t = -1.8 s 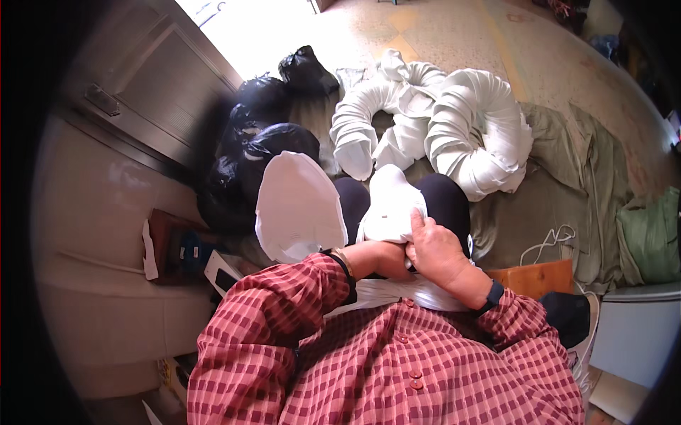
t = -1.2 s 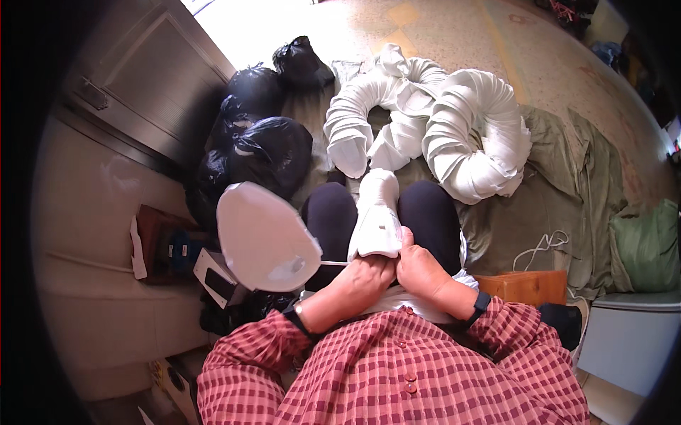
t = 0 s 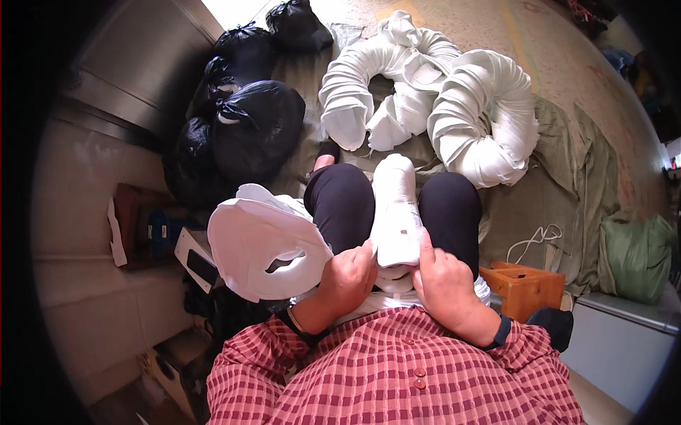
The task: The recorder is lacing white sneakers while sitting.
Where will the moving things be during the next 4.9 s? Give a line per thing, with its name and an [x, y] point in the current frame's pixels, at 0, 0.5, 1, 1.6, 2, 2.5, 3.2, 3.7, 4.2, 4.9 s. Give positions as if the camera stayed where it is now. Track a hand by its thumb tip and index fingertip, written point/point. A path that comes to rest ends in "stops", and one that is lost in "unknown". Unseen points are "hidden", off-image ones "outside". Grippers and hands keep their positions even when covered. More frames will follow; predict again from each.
stack of white sneaker uppers: [268, 244] [268, 244] [249, 244] [270, 238] stops
white shoelace: hidden hidden hidden hidden [419, 283] [453, 253] [443, 193] [414, 188] [407, 186] [403, 187]
left hand: [372, 262]/[372, 240] [376, 263]/[374, 244] [327, 268]/[322, 260] [351, 263]/[359, 251] [406, 291]/[403, 289] [403, 259]/[409, 246] [326, 188]/[337, 177] [342, 240]/[353, 218] [353, 227]/[355, 218] [366, 224]/[368, 222]
right hand: [419, 268]/[422, 229] [414, 264]/[398, 238] [415, 248]/[419, 226] [441, 259]/[440, 238] [468, 255]/[457, 256] [525, 219]/[525, 216] [558, 202]/[549, 196] [418, 252]/[422, 224] [429, 229]/[428, 225] [421, 215]/[422, 212]

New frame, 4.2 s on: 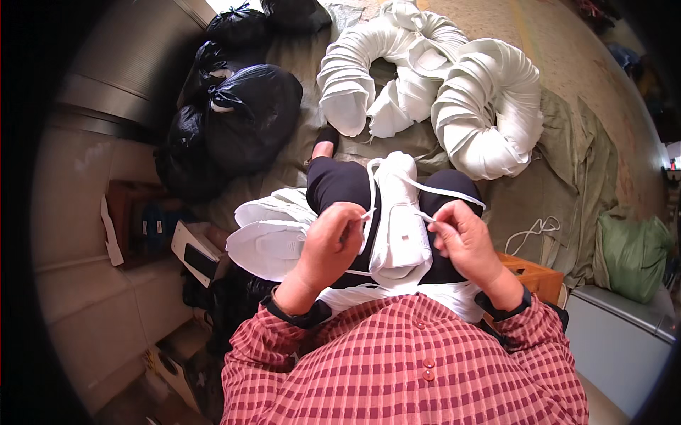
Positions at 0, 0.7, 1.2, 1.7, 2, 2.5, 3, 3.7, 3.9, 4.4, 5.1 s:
left hand: [358, 226]/[361, 218] [372, 223]/[374, 220] [371, 221]/[378, 217] [379, 220]/[382, 214] [394, 225]/[383, 213] [398, 223]/[393, 216] [407, 221]/[400, 215] [408, 215]/[397, 212] [407, 217]/[398, 214] [402, 215]/[404, 210] [386, 217]/[379, 218]
right hand: [436, 229]/[435, 225] [429, 215]/[429, 211] [427, 213]/[422, 208] [421, 221]/[421, 207] [419, 232]/[429, 208] [426, 221]/[424, 208] [427, 221]/[426, 207] [419, 209]/[422, 204] [424, 212]/[425, 209] [424, 216]/[419, 208] [409, 236]/[400, 226]

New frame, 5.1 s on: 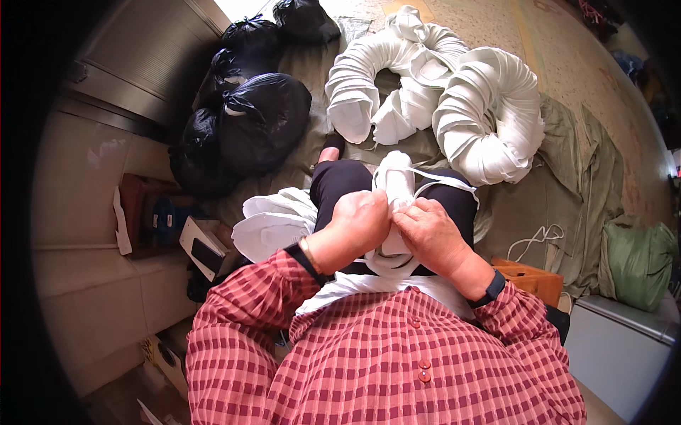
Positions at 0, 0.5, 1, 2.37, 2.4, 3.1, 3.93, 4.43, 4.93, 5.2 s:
white shoelace: [417, 173] [420, 174] [423, 174] [415, 172] [414, 172] [427, 173] [401, 196] [236, 141] [246, 241] [370, 262]
left hand: [383, 213]/[376, 214] [382, 217]/[378, 211] [389, 216]/[380, 213] [379, 172]/[384, 173] [381, 174]/[387, 175] [418, 193]/[424, 177] [403, 244]/[415, 243] [79, 141]/[69, 114] [79, 218]/[82, 211] [365, 231]/[373, 219]
right hand: [403, 230]/[394, 219] [404, 231]/[399, 220] [401, 222]/[401, 211] [415, 194]/[410, 191] [420, 187]/[413, 187] [416, 201]/[416, 195] [410, 165]/[405, 150] [393, 222]/[399, 164] [391, 248]/[388, 236] [401, 278]/[393, 268]

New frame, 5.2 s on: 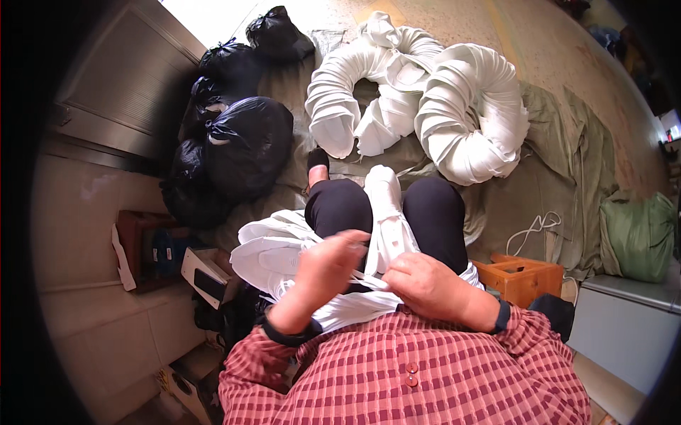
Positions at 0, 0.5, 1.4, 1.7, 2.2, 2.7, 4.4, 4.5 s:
white shoelace: [364, 279] [292, 204] [401, 246] [388, 245] [399, 237] [394, 226] stops
left hand: [356, 250]/[363, 238] [189, 175]/[180, 156] [385, 271]/[388, 259] [372, 263]/[377, 251] [388, 275]/[385, 268] [397, 267]/[395, 261] [304, 226]/[312, 237] [274, 222]/[283, 233]
right hand: [397, 291]/[388, 283] [380, 273]/[371, 222] [421, 226]/[409, 216] [424, 236]/[406, 220] [407, 219]/[406, 213] [405, 212]/[407, 205] [500, 213]/[496, 225] [515, 209]/[510, 220]

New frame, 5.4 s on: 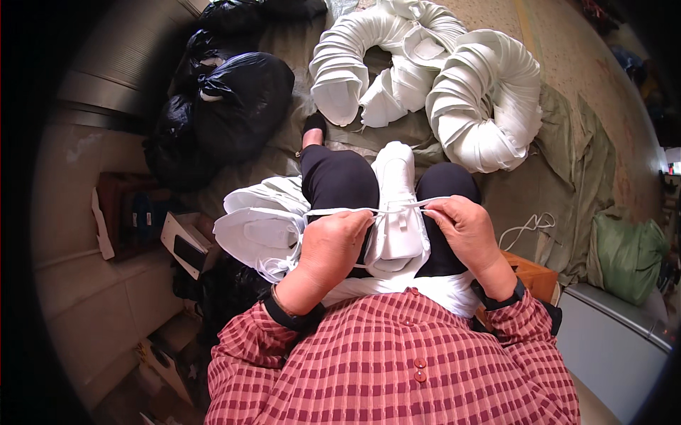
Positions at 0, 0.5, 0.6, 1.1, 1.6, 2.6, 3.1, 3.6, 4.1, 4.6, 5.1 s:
white shoelace: [396, 207] [399, 204] [401, 205] [407, 202] [400, 205] [404, 202] [395, 207] [222, 295] [388, 209] [407, 236] [388, 217]
left hand: [368, 222]/[369, 216] [369, 215]/[373, 212] [370, 217]/[373, 214] [377, 217]/[378, 215] [377, 220]/[376, 211] [401, 212]/[400, 209] [379, 209]/[380, 207] unknown
right hand: [431, 212]/[430, 205] [428, 210]/[425, 205] [428, 209]/[425, 205] [419, 224]/[427, 205] [424, 211]/[422, 207] [408, 213]/[406, 204] [403, 225]/[408, 168] [380, 239]/[372, 211] [400, 270]/[394, 264] [471, 268]/[455, 279] [608, 194]/[606, 187]

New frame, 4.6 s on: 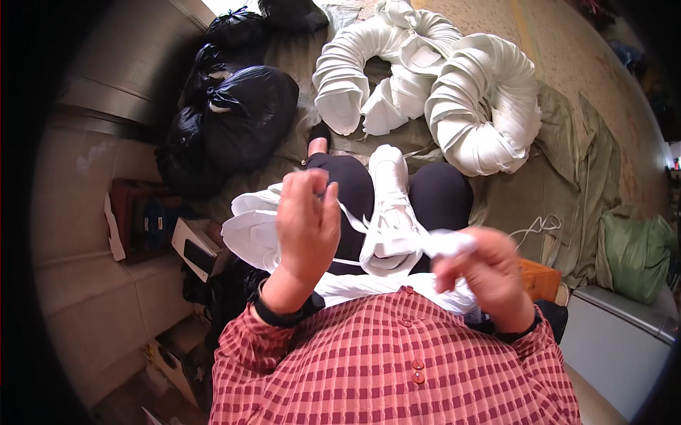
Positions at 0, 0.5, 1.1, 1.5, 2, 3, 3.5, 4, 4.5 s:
white shoelace: [392, 228] [380, 215] [390, 210] [390, 207] [390, 208] [391, 205] [387, 205] stops
left hand: [326, 183]/[324, 179] [277, 203]/[290, 224] [349, 231]/[355, 225] [366, 219]/[365, 218] [368, 216]/[366, 220] [369, 232]/[378, 220] [389, 223]/[397, 214] [376, 241]/[381, 233] [380, 226]/[386, 218]
right hand: [452, 256]/[438, 267] [606, 185]/[603, 178] [431, 225]/[425, 218] [428, 218]/[422, 211] [413, 227]/[418, 208] [414, 222]/[409, 213] [409, 218]/[405, 213] [417, 217]/[410, 212] [410, 221]/[408, 209]

